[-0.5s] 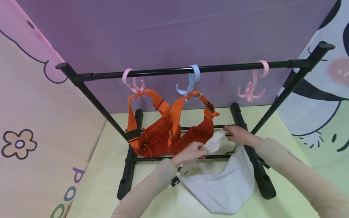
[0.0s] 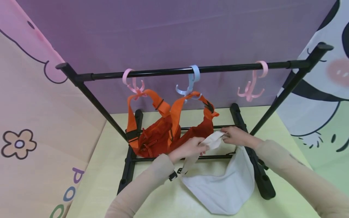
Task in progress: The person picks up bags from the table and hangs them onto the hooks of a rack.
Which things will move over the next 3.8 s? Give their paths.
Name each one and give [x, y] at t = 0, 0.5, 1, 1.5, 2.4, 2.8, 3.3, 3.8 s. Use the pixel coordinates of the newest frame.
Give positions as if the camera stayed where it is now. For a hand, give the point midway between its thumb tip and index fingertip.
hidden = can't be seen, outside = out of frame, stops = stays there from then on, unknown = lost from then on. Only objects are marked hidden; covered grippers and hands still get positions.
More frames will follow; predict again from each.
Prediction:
white cloth shoulder bag: [225, 189] [226, 190] [226, 186] [224, 182] [232, 159] [239, 151] [239, 145] hidden
left hand: [209, 149] [209, 145] [210, 140] [211, 139] [224, 129] [230, 120] [233, 111] unknown
right hand: [223, 139] [222, 139] [227, 132] [234, 130] [257, 109] [267, 96] [270, 85] unknown

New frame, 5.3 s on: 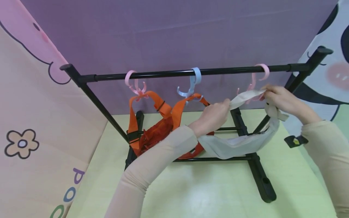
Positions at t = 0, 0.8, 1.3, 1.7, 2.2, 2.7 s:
left hand: [228, 110] [226, 102] [227, 106] [229, 108] [232, 107] unknown
right hand: [262, 93] [259, 98] [257, 99] stops

